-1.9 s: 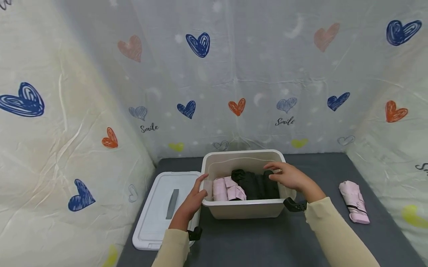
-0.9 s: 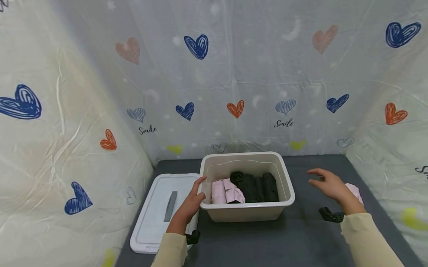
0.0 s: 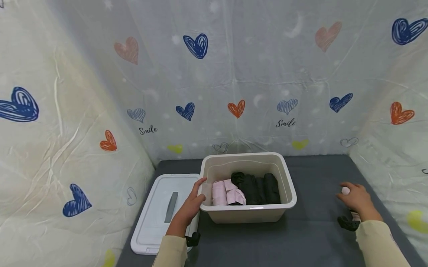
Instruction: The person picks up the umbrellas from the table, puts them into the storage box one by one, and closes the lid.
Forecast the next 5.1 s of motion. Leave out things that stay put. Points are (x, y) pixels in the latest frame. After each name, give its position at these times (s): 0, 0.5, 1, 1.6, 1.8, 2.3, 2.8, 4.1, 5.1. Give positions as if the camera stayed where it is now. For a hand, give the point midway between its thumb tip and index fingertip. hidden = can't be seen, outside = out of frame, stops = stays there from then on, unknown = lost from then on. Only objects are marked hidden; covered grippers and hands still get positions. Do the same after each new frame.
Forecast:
pink folded umbrella: (354, 207) (355, 204) (355, 204) (356, 205) (352, 204) (336, 193) (326, 182) (290, 172) (263, 181)
right hand: (322, 187) (328, 195) (332, 199) (334, 198) (330, 197) (317, 186) (307, 177) (271, 170) (247, 181)

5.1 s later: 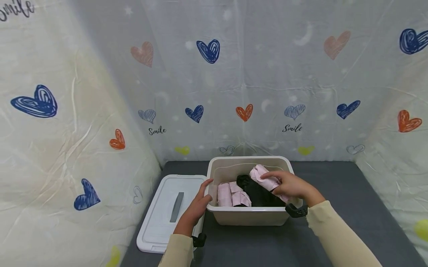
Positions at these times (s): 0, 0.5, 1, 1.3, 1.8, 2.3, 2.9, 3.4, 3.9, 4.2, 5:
pink folded umbrella: (270, 183) (267, 187) (265, 192) stops
left hand: (200, 186) (199, 186) (200, 186) (200, 186) (199, 185) (194, 179) (182, 185) (175, 191) (172, 196) (170, 199) (166, 203)
right hand: (253, 183) (252, 187) (251, 182) (251, 184) (256, 186) (262, 192) (272, 200) (273, 207) stops

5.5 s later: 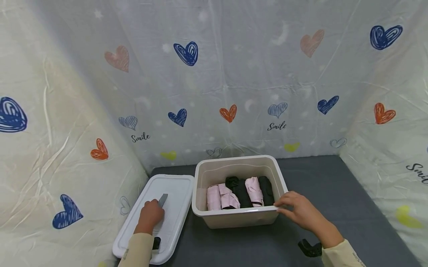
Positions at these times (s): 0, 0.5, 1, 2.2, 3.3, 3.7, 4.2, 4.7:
white box lid with gray handle: (158, 212) (152, 201) (149, 191) (182, 182) (210, 180) (217, 180) (225, 180) (231, 178)
left hand: (148, 205) (142, 195) (140, 185) (173, 178) (198, 177) (205, 176) (212, 176) (218, 173)
right hand: (261, 207) (261, 207) (261, 207) (261, 207) (266, 206) (267, 205) stops

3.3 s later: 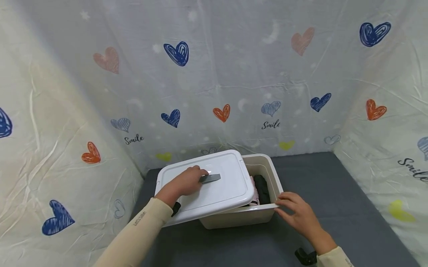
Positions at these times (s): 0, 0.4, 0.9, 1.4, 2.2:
white box lid with gray handle: (204, 181) (211, 180) (219, 180) (225, 178) (234, 178)
left hand: (192, 178) (199, 177) (207, 176) (213, 174) (220, 173)
right hand: (261, 205) (262, 204) (264, 203) (265, 203) (266, 194)

